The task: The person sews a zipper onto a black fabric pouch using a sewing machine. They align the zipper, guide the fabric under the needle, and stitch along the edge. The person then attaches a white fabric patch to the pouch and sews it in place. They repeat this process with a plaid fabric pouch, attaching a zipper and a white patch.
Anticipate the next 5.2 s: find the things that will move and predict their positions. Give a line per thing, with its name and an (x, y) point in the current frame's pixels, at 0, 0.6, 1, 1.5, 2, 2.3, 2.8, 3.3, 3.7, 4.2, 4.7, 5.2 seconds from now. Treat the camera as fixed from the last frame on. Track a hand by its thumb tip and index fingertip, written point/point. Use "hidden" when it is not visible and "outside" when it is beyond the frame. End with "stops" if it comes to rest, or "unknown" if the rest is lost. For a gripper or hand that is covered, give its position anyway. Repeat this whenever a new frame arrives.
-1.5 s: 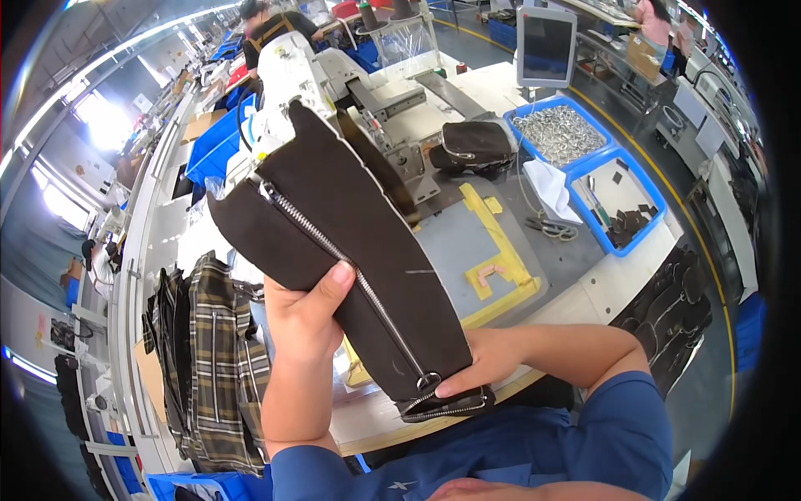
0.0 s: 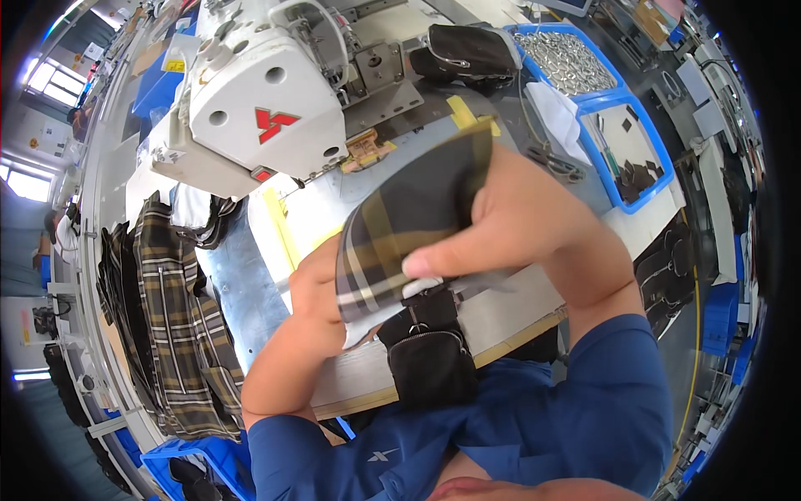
black zippered panel with plaid lining and pouch: (413, 266) (404, 255) (394, 265) (394, 258) (378, 257) (384, 287) (384, 292) (389, 308) (378, 313) (374, 303) (386, 311) (388, 293)
left hand: (397, 290)/(410, 259) (388, 288)/(406, 287) (382, 312)/(407, 304) (380, 310)/(398, 310) (358, 295)/(366, 298) (359, 305)/(364, 312) (385, 317)/(392, 330) (384, 327)/(375, 322) (357, 354)/(332, 311) (360, 332)/(360, 321) (375, 323)/(371, 325) (388, 309)/(366, 226)
right hand: (417, 270)/(393, 218) (400, 258)/(385, 237) (401, 288)/(378, 241) (388, 274)/(381, 234) (400, 263)/(365, 149) (414, 251)/(390, 243) (412, 274)/(389, 263) (408, 301)/(397, 285) (408, 317)/(405, 313) (404, 323)/(401, 320) (421, 327)/(410, 315) (393, 250)/(397, 230)

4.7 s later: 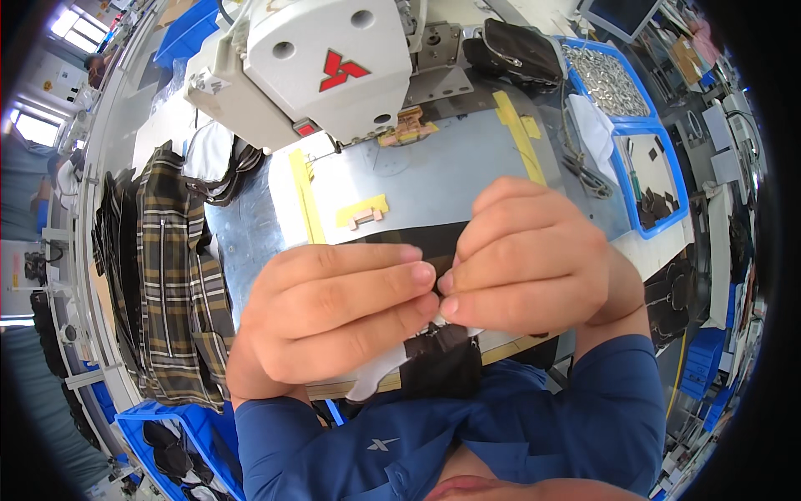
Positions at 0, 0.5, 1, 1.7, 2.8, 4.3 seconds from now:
black zippered panel with plaid lining and pouch: (432, 294) (431, 275) (428, 290) (425, 289) (447, 266) (442, 238)
left hand: (417, 306)/(414, 307) (431, 292)/(418, 201) (429, 258)/(431, 238) (437, 235)/(432, 218) (434, 241)/(414, 163) (431, 253)/(414, 168)
right hand: (465, 315)/(459, 301) (440, 231)/(450, 210) (450, 250)/(456, 234) (445, 230)/(457, 220) (427, 153)/(444, 148) (427, 222)/(428, 176)

